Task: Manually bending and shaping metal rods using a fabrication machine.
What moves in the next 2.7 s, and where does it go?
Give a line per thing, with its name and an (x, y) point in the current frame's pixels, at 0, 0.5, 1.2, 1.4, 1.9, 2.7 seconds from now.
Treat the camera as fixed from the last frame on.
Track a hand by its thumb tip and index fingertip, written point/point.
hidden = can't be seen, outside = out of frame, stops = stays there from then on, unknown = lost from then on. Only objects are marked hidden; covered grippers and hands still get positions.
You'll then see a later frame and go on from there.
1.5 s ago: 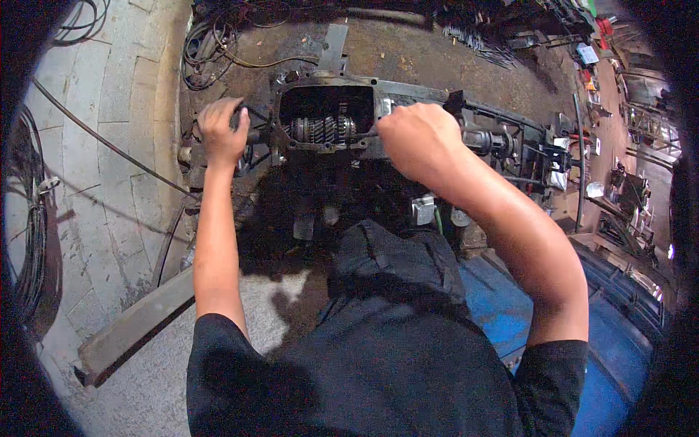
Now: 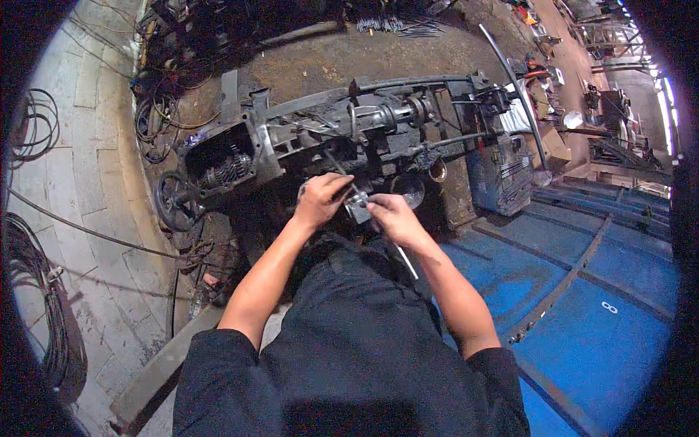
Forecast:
long thin steel lever rod: (371, 213) (386, 203) (364, 198) (340, 220) (327, 211) (327, 211)
left hand: (346, 193)/(351, 179) (353, 177)/(353, 165) (345, 166)/(341, 158) (341, 177)/(331, 171) (364, 217)/(360, 219) (368, 226)/(372, 231)
right hand: (369, 207)/(364, 209) (374, 188)/(369, 192) (350, 173)/(350, 183) (363, 191)/(356, 192) (530, 100)/(528, 94) (499, 87)/(491, 82)

